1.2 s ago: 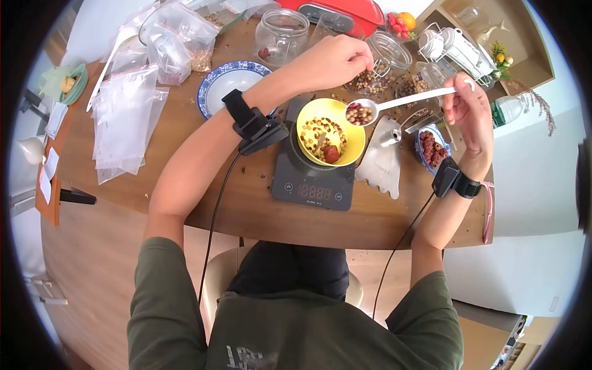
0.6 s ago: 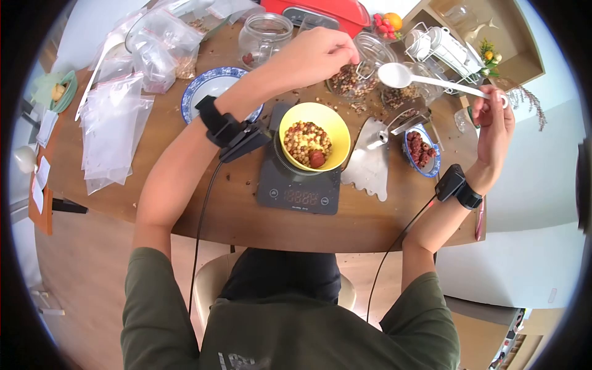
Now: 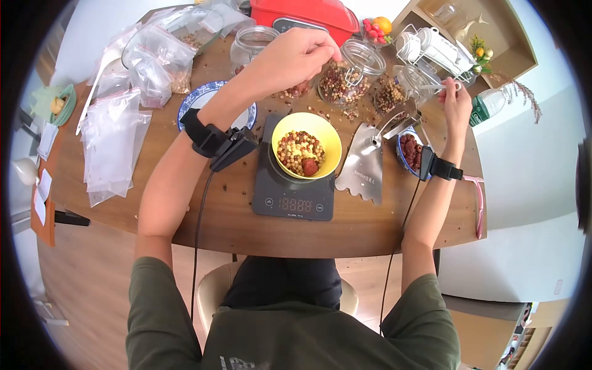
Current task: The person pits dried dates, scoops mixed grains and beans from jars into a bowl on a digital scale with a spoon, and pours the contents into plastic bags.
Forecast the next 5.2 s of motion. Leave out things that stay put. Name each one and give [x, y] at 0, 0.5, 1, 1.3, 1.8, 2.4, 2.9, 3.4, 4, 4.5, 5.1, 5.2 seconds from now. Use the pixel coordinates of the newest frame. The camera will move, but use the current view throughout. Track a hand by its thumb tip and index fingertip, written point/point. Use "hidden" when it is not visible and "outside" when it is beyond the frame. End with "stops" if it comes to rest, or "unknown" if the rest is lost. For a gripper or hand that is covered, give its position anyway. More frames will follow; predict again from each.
long white plastic spoon: [427, 88] [427, 90] [428, 87] [438, 90] [442, 80] [370, 114] [447, 66] [432, 90] [442, 101] stops
clear plastic zip bag: [112, 141] [112, 141] [112, 141] [112, 141] [112, 141] [112, 141] [112, 141] [112, 141] [112, 141] [112, 141] [133, 150] [155, 150]
left hand: [332, 53]/[336, 62] [332, 54]/[336, 64] [336, 59]/[340, 69] [335, 57]/[339, 68] [330, 49]/[332, 58] [328, 39]/[330, 51] [330, 41]/[333, 52] [309, 27]/[313, 40] [183, 20]/[191, 28] [109, 104]/[112, 93] [114, 98]/[118, 95] [130, 103]/[134, 99]
right hand: [451, 79]/[444, 85] [459, 94]/[452, 94] [461, 94]/[453, 94] [471, 101]/[464, 100] [479, 95]/[472, 94] [420, 94]/[407, 99] [495, 91]/[483, 83] [451, 90]/[449, 93] [495, 106]/[491, 99] [426, 123]/[424, 122] [389, 141]/[392, 136] [381, 143]/[383, 135]

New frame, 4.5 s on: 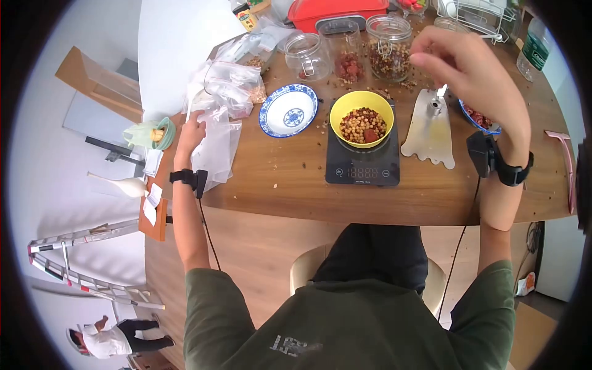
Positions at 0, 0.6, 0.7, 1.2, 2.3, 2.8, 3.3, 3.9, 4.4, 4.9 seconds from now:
yellow bowl: [362, 118] [362, 118] [362, 118] [362, 118] [362, 118] [362, 118] [362, 118] [362, 118] [359, 117] [359, 102]
clear plastic zip bag: [215, 148] [222, 145] [235, 141] [326, 161] [324, 151] [319, 130] [305, 128] [293, 135] [298, 142] [309, 145]
left hand: [202, 122]/[203, 115] [200, 115]/[202, 113] [210, 115]/[212, 112] [289, 128]/[299, 127] [309, 107]/[308, 90] [349, 192]/[307, 64] [325, 156]/[286, 72] [307, 151]/[278, 89] [310, 153]/[287, 95] [322, 157]/[300, 101]
right hand: [420, 57]/[424, 58] [399, 88]/[403, 84] [393, 92]/[395, 85] [365, 136]/[348, 125] [367, 167]/[349, 159] [371, 160]/[366, 162] [379, 120]/[351, 115] [389, 112]/[395, 104] [393, 110]/[389, 106] [390, 86]/[385, 78]

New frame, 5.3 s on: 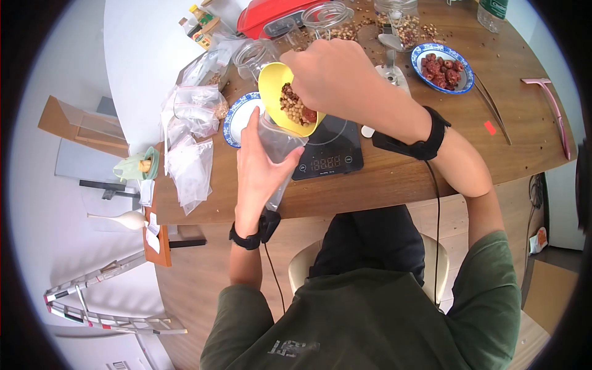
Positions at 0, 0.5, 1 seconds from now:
yellow bowl: [290, 99] [282, 86] [264, 89]
left hand: [298, 151]/[257, 108] [311, 140]/[257, 105] [305, 139]/[247, 111]
right hand: [305, 77]/[301, 68] [295, 86]/[269, 65] [282, 92]/[271, 80]

